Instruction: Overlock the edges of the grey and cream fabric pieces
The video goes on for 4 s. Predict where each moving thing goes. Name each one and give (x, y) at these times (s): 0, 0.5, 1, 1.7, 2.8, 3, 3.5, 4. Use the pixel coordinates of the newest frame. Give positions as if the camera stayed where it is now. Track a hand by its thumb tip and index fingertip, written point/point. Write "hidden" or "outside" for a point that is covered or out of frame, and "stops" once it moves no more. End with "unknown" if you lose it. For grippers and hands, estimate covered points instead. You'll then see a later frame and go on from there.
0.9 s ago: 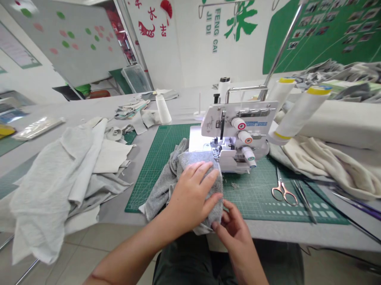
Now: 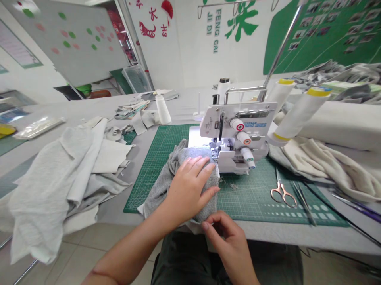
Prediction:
grey fabric piece: (177, 176) (184, 169) (182, 168) (179, 169) (180, 168) (180, 168) (192, 171) (189, 176)
left hand: (216, 187)/(216, 166) (216, 203)/(218, 179) (217, 193)/(218, 171) (215, 181)/(216, 163) (220, 190)/(220, 169) (219, 187)/(219, 166) (186, 177)/(175, 168) (163, 166)/(163, 173)
right hand: (204, 222)/(206, 231) (209, 216)/(217, 239) (208, 219)/(202, 226) (205, 224)/(207, 230) (209, 219)/(209, 215) (208, 215)/(208, 212) (214, 209)/(215, 205) (206, 208)/(207, 207)

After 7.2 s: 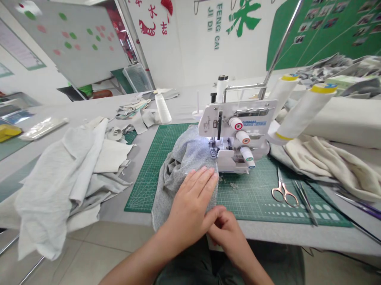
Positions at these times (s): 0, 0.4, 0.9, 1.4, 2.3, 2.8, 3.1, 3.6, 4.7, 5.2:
grey fabric piece: (180, 166) (179, 165) (178, 166) (184, 163) (185, 161) (186, 163) (186, 162) (187, 158) (187, 154) (187, 152)
left hand: (218, 204)/(219, 176) (223, 196)/(217, 169) (221, 190)/(217, 166) (219, 207)/(220, 180) (222, 199)/(220, 174) (219, 210)/(220, 180) (220, 203)/(221, 176) (224, 199)/(220, 170) (215, 187)/(210, 163) (207, 172)/(209, 157)
right hand: (202, 222)/(209, 230) (202, 230)/(201, 235) (201, 218)/(201, 223) (208, 211)/(209, 227) (205, 210)/(205, 225) (205, 211)/(205, 224) (208, 210)/(209, 226) (207, 210)/(206, 224) (205, 202)/(205, 223) (207, 194)/(202, 206)

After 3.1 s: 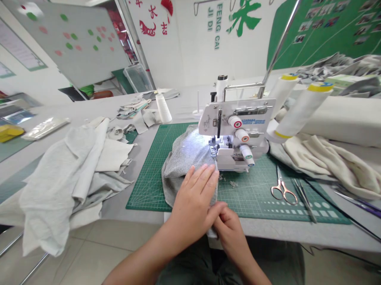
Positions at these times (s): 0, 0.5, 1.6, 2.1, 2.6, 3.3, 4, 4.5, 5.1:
grey fabric piece: (186, 160) (187, 156) (188, 153) (187, 151) (186, 149) (190, 152) (188, 150) (186, 143) (182, 140)
left hand: (220, 200)/(220, 174) (224, 196)/(220, 167) (215, 184)/(209, 161) (207, 170)/(209, 156) (210, 172)/(211, 158) (206, 184)/(216, 176) (208, 180)/(213, 168) (211, 178)/(213, 162) (215, 174)/(211, 152)
right hand: (208, 207)/(209, 223) (206, 207)/(206, 220) (205, 199)/(205, 219) (207, 191)/(202, 203) (209, 186)/(206, 200) (211, 179)/(208, 195) outside unknown

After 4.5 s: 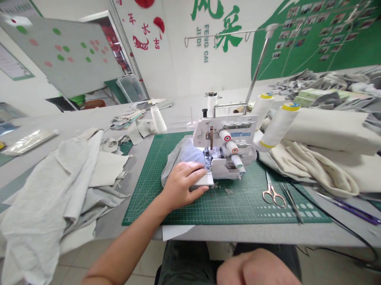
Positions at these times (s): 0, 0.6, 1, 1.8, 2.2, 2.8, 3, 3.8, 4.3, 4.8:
grey fabric piece: (183, 155) (179, 153) (182, 149) (178, 149) (176, 151) (174, 154) (172, 155) (171, 154) (168, 175) (164, 173)
rose-gold scissors: (271, 190) (271, 190) (271, 190) (266, 188) (256, 194) (216, 178) (211, 173) (238, 203) (253, 192) (266, 200)
left hand: (207, 188)/(208, 172) (211, 184)/(206, 162) (203, 164)/(205, 158) (201, 155)/(201, 151) (200, 154)/(202, 156) (197, 152)/(200, 154) (197, 153)/(199, 156) (197, 153)/(199, 157) (172, 156)/(172, 159) (171, 194)/(166, 175)

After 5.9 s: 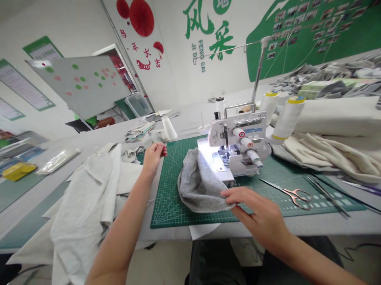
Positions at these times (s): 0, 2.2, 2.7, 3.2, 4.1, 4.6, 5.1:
grey fabric piece: (199, 186) hidden (104, 178) (110, 193) stops
cream fabric piece: (330, 155) (330, 155) (330, 155) (318, 149) (353, 131) (341, 168) (316, 241)
right hand: (232, 202)/(227, 206) (229, 231)/(216, 230) (297, 173)/(291, 169) (317, 145)/(320, 147) outside unknown

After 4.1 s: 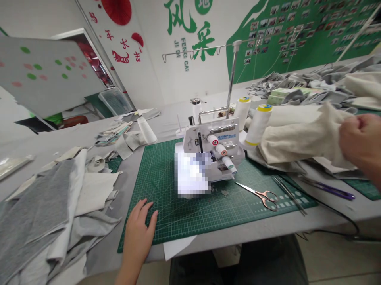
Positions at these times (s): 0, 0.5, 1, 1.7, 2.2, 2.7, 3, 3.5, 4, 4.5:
cream fabric piece: (310, 136) (302, 169) (280, 262) (209, 282) outside outside outside (223, 284) outside outside
left hand: (155, 212)/(153, 204) (154, 211)/(152, 204) outside/(240, 224) outside/(202, 270) (216, 284)/(206, 247) (204, 279)/outside (196, 252)/(191, 278) (210, 263)/(208, 267) (223, 227)/(217, 234) (215, 237)/(204, 245)

